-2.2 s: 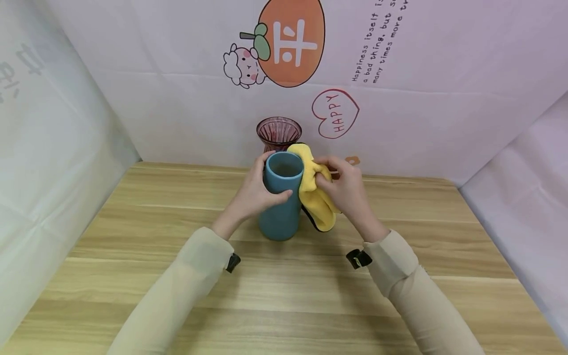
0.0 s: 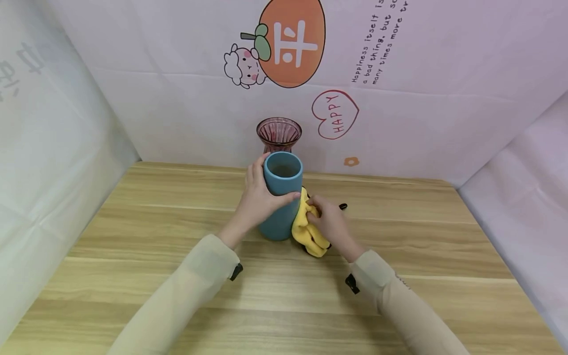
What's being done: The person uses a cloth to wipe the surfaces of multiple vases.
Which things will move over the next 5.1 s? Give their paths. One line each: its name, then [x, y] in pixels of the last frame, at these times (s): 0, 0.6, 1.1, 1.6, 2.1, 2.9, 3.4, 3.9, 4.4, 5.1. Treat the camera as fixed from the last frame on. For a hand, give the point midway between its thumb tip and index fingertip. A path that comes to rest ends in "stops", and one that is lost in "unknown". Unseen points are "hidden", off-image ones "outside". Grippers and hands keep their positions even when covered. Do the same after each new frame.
yellow cloth with black trim: [310, 226] [311, 215] [311, 195] [312, 230] [311, 219] [313, 213] [314, 229] [313, 201] [312, 201] [313, 230]
right hand: [312, 210] [316, 193] [319, 176] [313, 213] [314, 196] [316, 190] [313, 218] [318, 177] [316, 179] [313, 215]

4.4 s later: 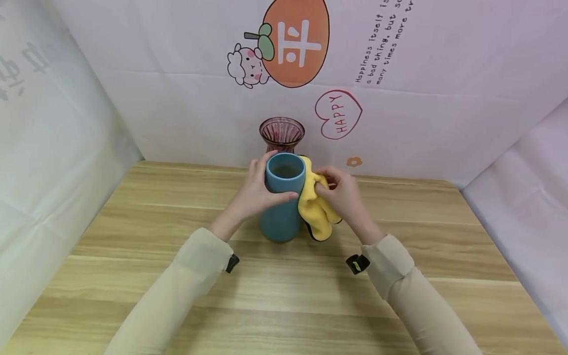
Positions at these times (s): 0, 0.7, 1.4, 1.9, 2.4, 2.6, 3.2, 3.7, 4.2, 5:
yellow cloth with black trim: [315, 201] [316, 230] [317, 189] [314, 212] [314, 215] [313, 197] [310, 191] [311, 190] [312, 199] [319, 216]
right hand: [319, 180] [316, 216] [324, 168] [318, 195] [318, 196] [320, 180] [317, 174] [312, 180] [315, 190] [312, 217]

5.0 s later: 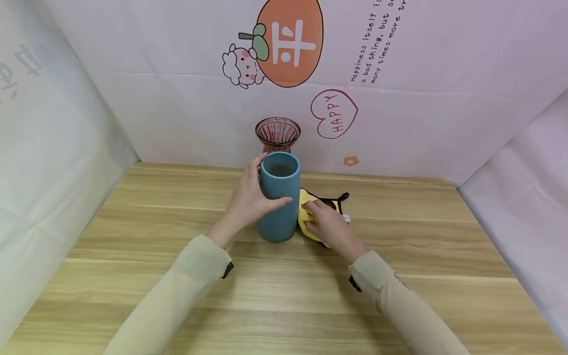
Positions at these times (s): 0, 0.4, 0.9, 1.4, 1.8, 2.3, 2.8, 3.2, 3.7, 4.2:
yellow cloth with black trim: [316, 215] [318, 214] [317, 213] [316, 216] [319, 213] [322, 209] [334, 204] [355, 200] [390, 198] [423, 203]
left hand: [283, 176] [282, 176] [281, 175] [280, 174] [280, 171] [276, 166] [275, 166] [271, 165] [249, 159] [230, 169]
right hand: [309, 216] [309, 221] [311, 217] [316, 210] [321, 204] [329, 196] [343, 190] [364, 186] [394, 183] [415, 189]

